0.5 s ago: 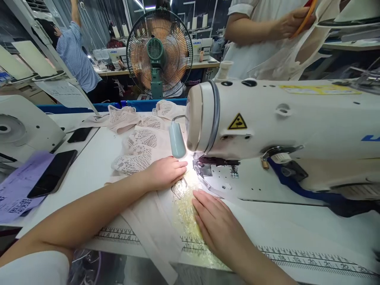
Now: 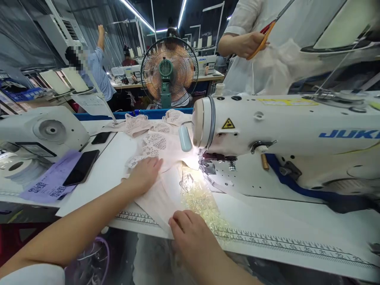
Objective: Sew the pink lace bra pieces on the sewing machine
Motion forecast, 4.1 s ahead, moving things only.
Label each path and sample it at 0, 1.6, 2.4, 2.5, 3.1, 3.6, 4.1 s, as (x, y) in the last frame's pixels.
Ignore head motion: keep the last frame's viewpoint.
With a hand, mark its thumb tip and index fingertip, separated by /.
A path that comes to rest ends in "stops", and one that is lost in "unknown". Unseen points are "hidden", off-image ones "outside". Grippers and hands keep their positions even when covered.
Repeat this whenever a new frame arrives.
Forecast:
pink lace bra piece: (156, 174) (156, 190) (153, 176) (153, 175) (153, 173) (154, 173) (155, 171)
left hand: (156, 171)/(164, 164) (192, 160)/(193, 161) (196, 184)/(193, 178) (196, 183)/(194, 177) (199, 181)/(195, 174) (200, 180)/(195, 174) (199, 174)/(196, 169)
right hand: (174, 230)/(170, 222) (185, 194)/(179, 186) (199, 208)/(197, 191) (198, 207)/(198, 190) (199, 204)/(201, 189) (199, 204)/(200, 192) (199, 204)/(199, 188)

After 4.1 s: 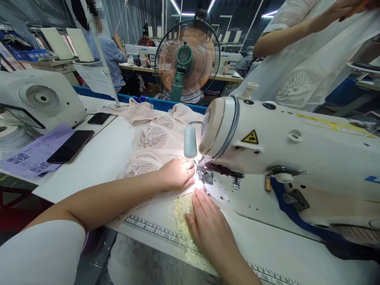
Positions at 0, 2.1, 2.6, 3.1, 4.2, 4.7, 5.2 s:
pink lace bra piece: (148, 167) (158, 138) stops
pink lace bra piece: hidden hidden outside (139, 172) (144, 161) stops
left hand: (195, 179)/(193, 173) (126, 242)/(134, 236) (116, 276)/(139, 262) (121, 153)/(121, 155) (181, 183)/(180, 191) (180, 187)/(183, 193) (179, 188)/(177, 194)

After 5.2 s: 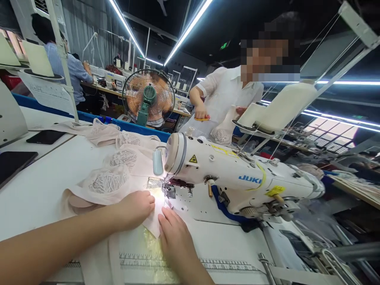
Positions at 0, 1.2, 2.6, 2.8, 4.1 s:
left hand: (148, 210)/(146, 217) (163, 210)/(157, 202) (150, 213)/(153, 210) (152, 211)/(153, 208) (150, 198)/(152, 194)
right hand: (165, 229)/(157, 217) (162, 229)/(159, 223) (164, 229)/(159, 221) (164, 228)/(158, 221) (160, 234)/(154, 228)

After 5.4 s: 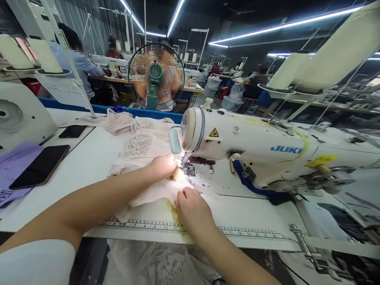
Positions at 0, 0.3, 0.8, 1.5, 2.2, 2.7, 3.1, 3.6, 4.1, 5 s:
pink lace bra piece: (151, 188) (147, 182) (133, 174) (138, 171) (140, 168) (142, 163) (143, 163) (142, 163) (139, 160) (148, 138)
left hand: (180, 166)/(177, 168) (175, 157)/(172, 159) unknown
right hand: (181, 199)/(180, 202) (170, 199)/(164, 192) (181, 209)/(177, 196) (183, 206)/(182, 192) (185, 205)/(182, 190) (183, 203)/(181, 187) (184, 203)/(182, 189) (203, 260)/(188, 247) (194, 267)/(188, 250) unknown

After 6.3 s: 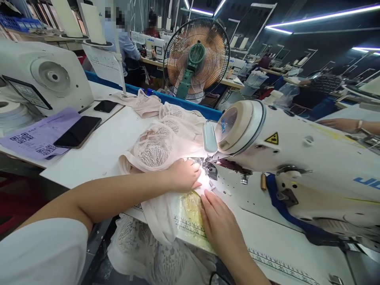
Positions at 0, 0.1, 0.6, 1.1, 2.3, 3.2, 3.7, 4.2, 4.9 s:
pink lace bra piece: (156, 157) (156, 156) (157, 152) (158, 151) hidden (165, 164) (167, 165) (169, 188) (157, 168)
left hand: (201, 185)/(195, 175) (202, 184)/(195, 174) (202, 178)/(196, 171) (188, 184)/(194, 186) unknown
right hand: (202, 210)/(199, 197) (202, 210)/(198, 198) (197, 205)/(194, 193) (195, 203)/(190, 191) (200, 205)/(196, 198) (197, 209)/(191, 200) (177, 234)/(166, 222) (236, 240)/(226, 229) (209, 180)/(203, 185)

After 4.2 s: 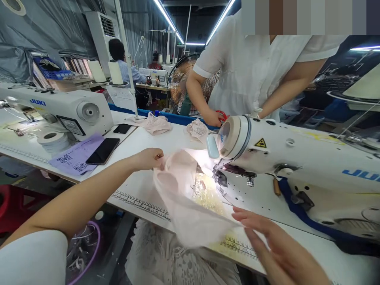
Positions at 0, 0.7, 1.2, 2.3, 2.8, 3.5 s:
pink lace bra piece: (184, 194) (173, 175) (181, 174) (178, 166) (178, 165) (184, 161)
left hand: (160, 164)/(161, 164) (182, 152)/(184, 150) (201, 164)/(202, 163) (210, 188)/(208, 183) (210, 188)/(207, 183) (212, 189)/(209, 190)
right hand: (247, 232)/(237, 223) (220, 186)/(215, 191) (201, 196)/(194, 189) (212, 212)/(208, 201) (212, 211)/(209, 200) (212, 204)/(208, 191)

